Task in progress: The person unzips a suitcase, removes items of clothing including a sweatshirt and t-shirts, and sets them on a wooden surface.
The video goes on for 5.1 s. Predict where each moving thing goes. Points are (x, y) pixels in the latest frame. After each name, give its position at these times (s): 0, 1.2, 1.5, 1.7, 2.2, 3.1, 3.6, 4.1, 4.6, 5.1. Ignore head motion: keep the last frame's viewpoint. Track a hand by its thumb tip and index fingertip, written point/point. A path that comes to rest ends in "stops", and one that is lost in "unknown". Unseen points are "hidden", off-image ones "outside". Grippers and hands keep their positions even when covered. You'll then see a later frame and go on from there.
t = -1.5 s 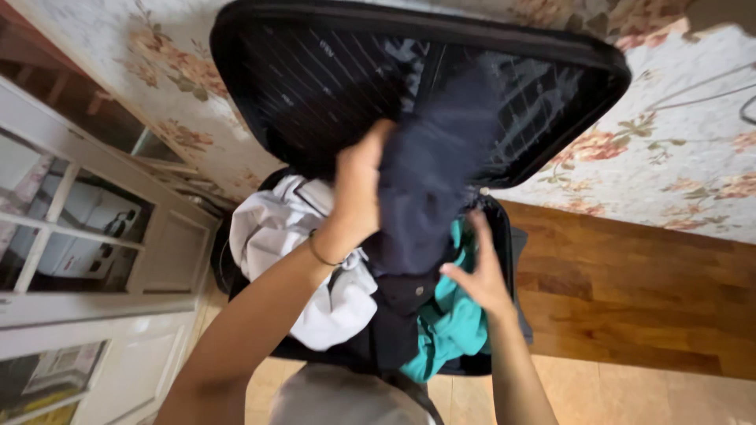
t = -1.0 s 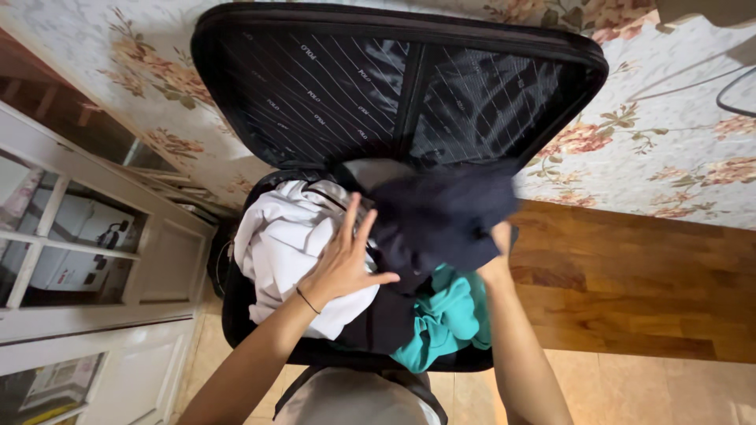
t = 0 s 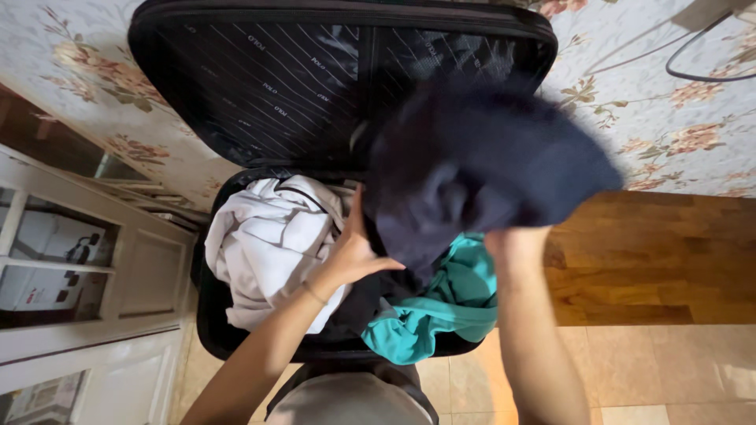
navy jacket with grey lining: (472, 171) (380, 205) (457, 174) (550, 145) (546, 258) (423, 242) (419, 250) (418, 244) (670, 223) (609, 251)
left hand: (404, 260)/(360, 184) (368, 230)/(381, 199) (407, 263)/(371, 206) (368, 264)/(370, 217) (405, 287)/(385, 208) (355, 236)/(335, 206) (385, 260)/(367, 252) (378, 271)/(381, 234) (576, 277)/(559, 210) (536, 281)/(532, 251)
right hand: (494, 205)/(507, 179) (396, 278)/(455, 195) (454, 191)/(468, 160) (550, 155)/(579, 117) (583, 263)/(600, 239) (390, 300)/(381, 257) (419, 262)/(452, 229) (414, 271)/(467, 215) (548, 267)/(581, 233) (628, 276)/(644, 257)

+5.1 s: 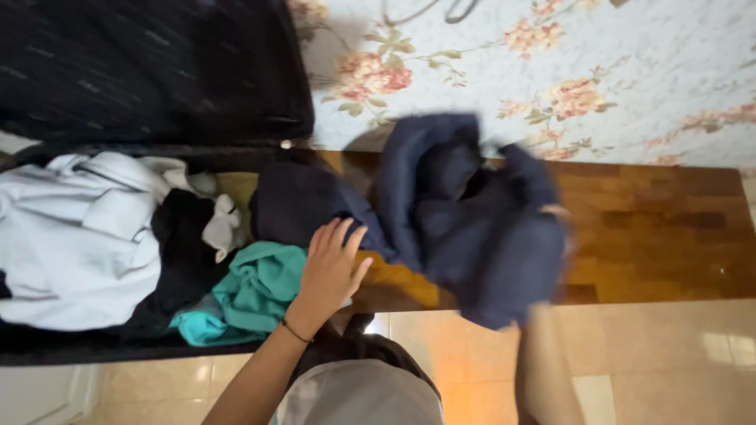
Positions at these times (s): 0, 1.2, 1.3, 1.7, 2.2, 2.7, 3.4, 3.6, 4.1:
navy jacket with grey lining: (455, 224) (495, 238) (496, 239) (564, 234) (581, 219) (597, 210) (657, 202) (655, 207) (654, 213)
left hand: (368, 262)/(362, 229) (460, 244)/(438, 225) (469, 238)/(443, 218) (535, 247)/(506, 223) (582, 266)/(547, 211) (604, 257)/(583, 207) (692, 238)/(650, 199) (676, 241)/(631, 199) (670, 243)/(633, 201)
right hand: (482, 250)/(504, 229) (475, 305)/(502, 259) (479, 303)/(503, 257) (569, 298)/(585, 248) (572, 275)/(600, 241) (605, 263)/(623, 235) (686, 235)/(691, 211) (686, 232)/(702, 202) (680, 229)/(694, 202)

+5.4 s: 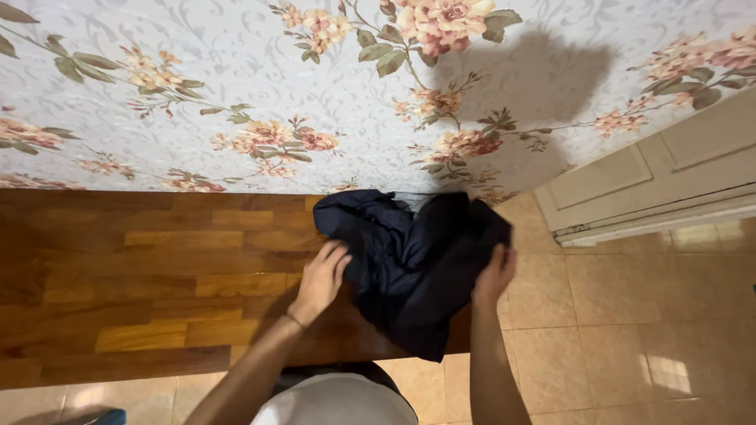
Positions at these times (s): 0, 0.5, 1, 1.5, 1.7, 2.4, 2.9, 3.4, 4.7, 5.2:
navy jacket with grey lining: (411, 262) (425, 252) (360, 205) stops
left hand: (346, 260)/(345, 251) (401, 223)/(392, 209) (352, 273)/(351, 268) (358, 324)/(361, 313) (367, 327)/(366, 313) (227, 392)/(218, 362) outside/(51, 407) outside outside outside
right hand: (501, 247)/(506, 244) (460, 251)/(477, 229) (458, 283)/(457, 276) (387, 334)/(385, 330) (386, 332)/(384, 322) (231, 399)/(223, 369) (78, 423)/(53, 405) outside outside outside

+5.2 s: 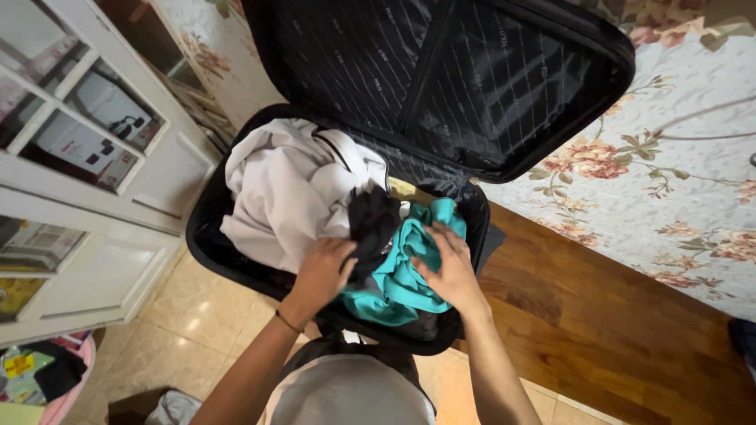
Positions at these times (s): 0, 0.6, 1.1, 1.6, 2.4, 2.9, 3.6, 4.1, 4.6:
plain white sweatshirt: (281, 198) (281, 198) (287, 194) (344, 234) (257, 204) (301, 203) (282, 199) (273, 189) (359, 237)
teal garment: (411, 266) (417, 267) (418, 267) (443, 244) (425, 266) (418, 264) (486, 273) (473, 275) (429, 225)
black garment: (371, 227) (378, 234) (377, 248) stops
left hand: (355, 260)/(354, 244) (364, 275)/(360, 245) (311, 242)/(311, 226) (404, 325)/(403, 293) (249, 223)/(230, 184) (301, 248)/(279, 202) (348, 265)/(344, 226) (322, 244)/(313, 205) (383, 316)/(382, 273)
right hand: (413, 261)/(426, 225) (420, 273)/(428, 256) (419, 266)/(437, 235) (393, 277)/(421, 225) (400, 292)/(429, 239) (427, 263)/(446, 241) (544, 291)/(562, 290) (505, 295)/(524, 292) (380, 301)/(423, 232)

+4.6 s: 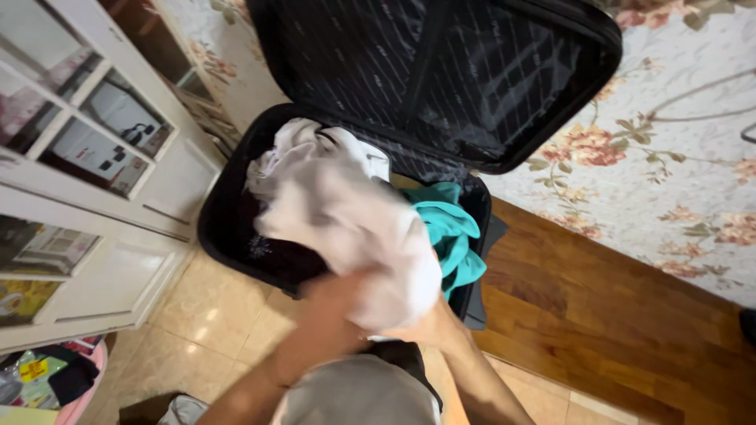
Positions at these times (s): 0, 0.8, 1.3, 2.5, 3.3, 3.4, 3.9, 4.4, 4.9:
plain white sweatshirt: (360, 236) (506, 286) (467, 296) (661, 366) (539, 368) (532, 367) (432, 278) (400, 264) (378, 260)
white jacket with black trim: (331, 144) (331, 144) (331, 144) (331, 144) (331, 144) (331, 144) (331, 144) (327, 164) (301, 139)
left hand: (384, 311)/(383, 269) (372, 250)/(373, 227) (507, 400)/(518, 371) (515, 288)/(507, 278) outside/(599, 387) (568, 422)/(573, 382) (261, 209)/(260, 202) (340, 169)/(309, 135) (236, 118)/(227, 92)
right hand: (381, 298)/(422, 230) (565, 326)/(606, 300) (485, 326)/(546, 287) (690, 387)/(674, 362) (566, 364)/(571, 348) (558, 353)/(565, 337) (437, 286)/(445, 245) (405, 320)/(409, 257) (378, 290)/(399, 226)

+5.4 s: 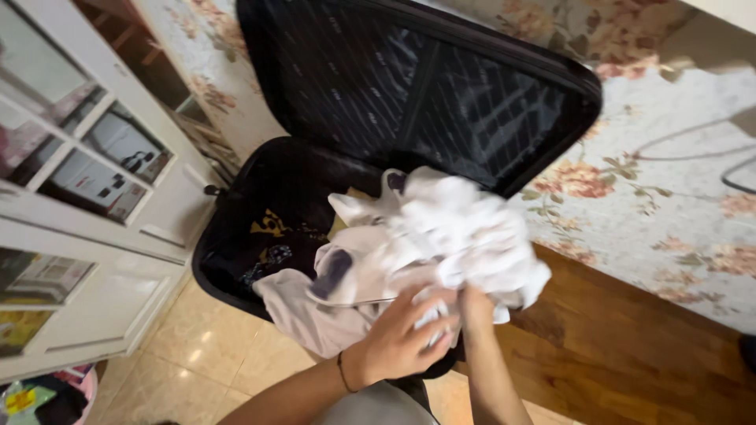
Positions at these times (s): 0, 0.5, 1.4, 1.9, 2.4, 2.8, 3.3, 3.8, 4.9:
white jacket with black trim: (443, 242) (572, 315) (487, 280) (485, 285) (584, 361) (637, 398) (613, 373) (554, 370) (592, 364)
left hand: (449, 335)/(451, 318) (387, 301)/(406, 276) (414, 199)/(421, 191) (480, 315)/(502, 300) (461, 313)/(471, 266) (475, 281)/(480, 274) (546, 351)/(556, 340) (576, 386)/(544, 339) (631, 377)/(609, 338)
right hand: (463, 262)/(477, 241) (599, 316)/(605, 298) (522, 324)/(541, 312) (492, 316)/(505, 303) (592, 369)/(599, 356) (634, 406)/(639, 391) (604, 394)/(603, 383) (583, 413)/(585, 394) (613, 395)/(607, 383)

